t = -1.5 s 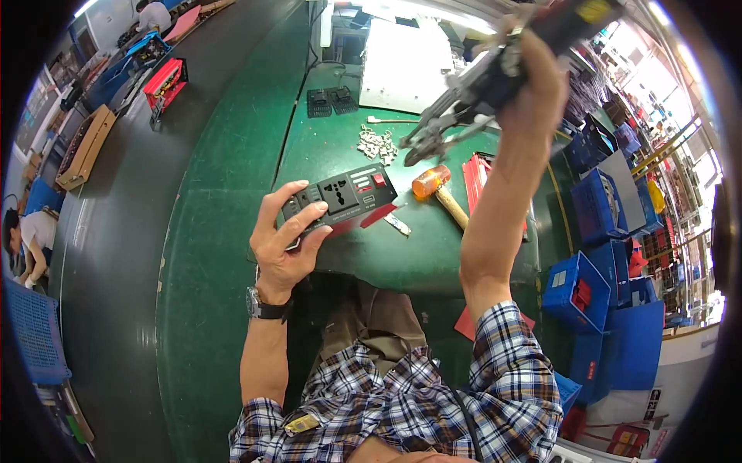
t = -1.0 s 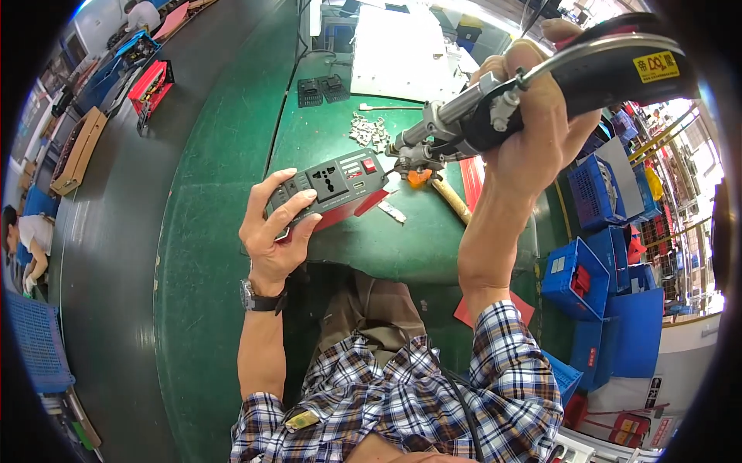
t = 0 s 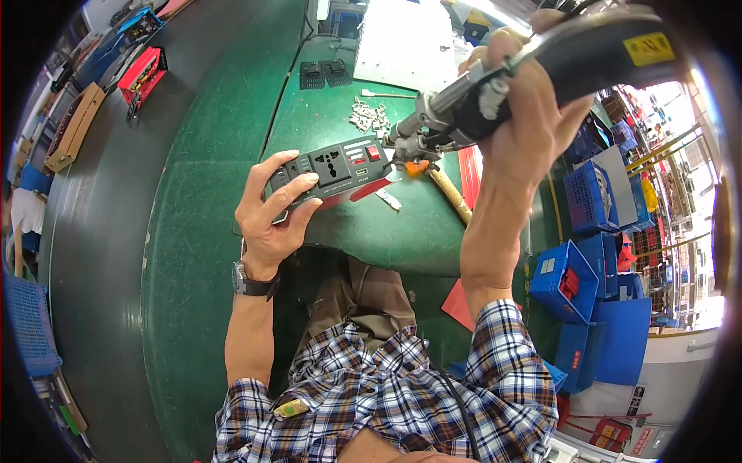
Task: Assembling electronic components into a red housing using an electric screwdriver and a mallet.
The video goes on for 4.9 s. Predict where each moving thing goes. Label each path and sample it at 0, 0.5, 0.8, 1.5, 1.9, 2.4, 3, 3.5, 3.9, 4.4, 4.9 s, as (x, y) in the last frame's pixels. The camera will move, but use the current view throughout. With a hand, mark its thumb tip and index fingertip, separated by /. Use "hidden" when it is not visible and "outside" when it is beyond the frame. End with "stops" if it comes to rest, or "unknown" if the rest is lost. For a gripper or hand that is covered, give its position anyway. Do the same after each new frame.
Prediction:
red inverter housing with black socket panel: (333, 171) (300, 201) (299, 197) (281, 201) (244, 181) (97, 339) (94, 392) stops
hanging electric screwdriver: (522, 83) (441, 88) (414, 80) (439, 35) (516, 32) outside stops
open red housing with wired electronics: (141, 76) (141, 76) (141, 76) (141, 76) (141, 76) (141, 76) (141, 76) (141, 76) (141, 76) (141, 76) (89, 149)
left hand: (323, 200)/(312, 179) (317, 192)/(293, 161) (317, 189)/(294, 163) (320, 195)/(261, 147) (272, 174)/(234, 158) (107, 301)/(89, 312) (153, 275)/(133, 267) (152, 278)/(140, 273) (155, 276)/(147, 268) (159, 272)/(156, 268) (96, 161)/(71, 155)
right hand: (524, 59)/(545, 1) (573, 45)/outside (395, 17)/outside outside (520, 4)/(524, 3) (500, 151)/(501, 139) (444, 211)/(443, 207) (438, 211)/(437, 207) (440, 213)/(439, 212) (444, 221)/(444, 216) (441, 223)/(443, 220)

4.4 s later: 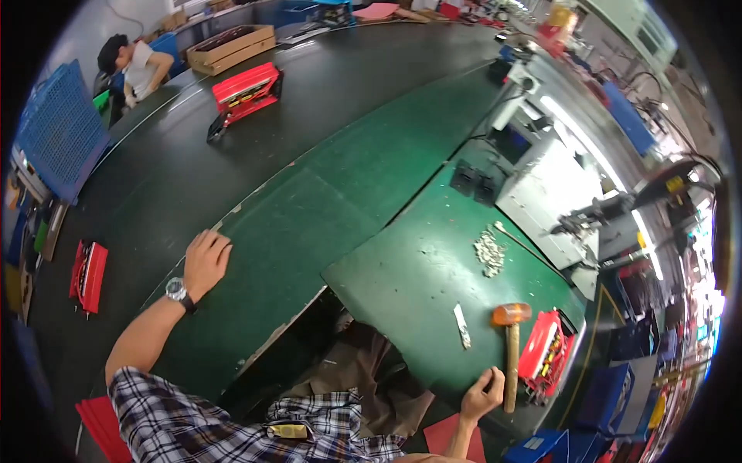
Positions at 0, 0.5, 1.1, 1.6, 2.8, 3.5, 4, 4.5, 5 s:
open red housing with wired electronics: (246, 94) (236, 100) (230, 113) (283, 179) (328, 199) stops
small black handheld device: hidden hidden hidden hidden hidden hidden hidden (646, 244) (635, 229)
left hand: (226, 247)/(226, 241) (233, 101)/(216, 75) (229, 124)/(209, 108) (270, 151)/(274, 168) (255, 328)/(251, 295) (263, 342)/(257, 305) (267, 330)/(257, 302) (264, 334)/(257, 318) (254, 324)/(248, 316)
right hand: (490, 372)/(492, 368) (486, 373)/(489, 371) (483, 367)/(485, 364) (484, 360)/(487, 356) (476, 373)/(485, 365) (466, 385)/(482, 371) (466, 381)/(474, 365) (587, 354)/(585, 344) (657, 255)/(675, 232)

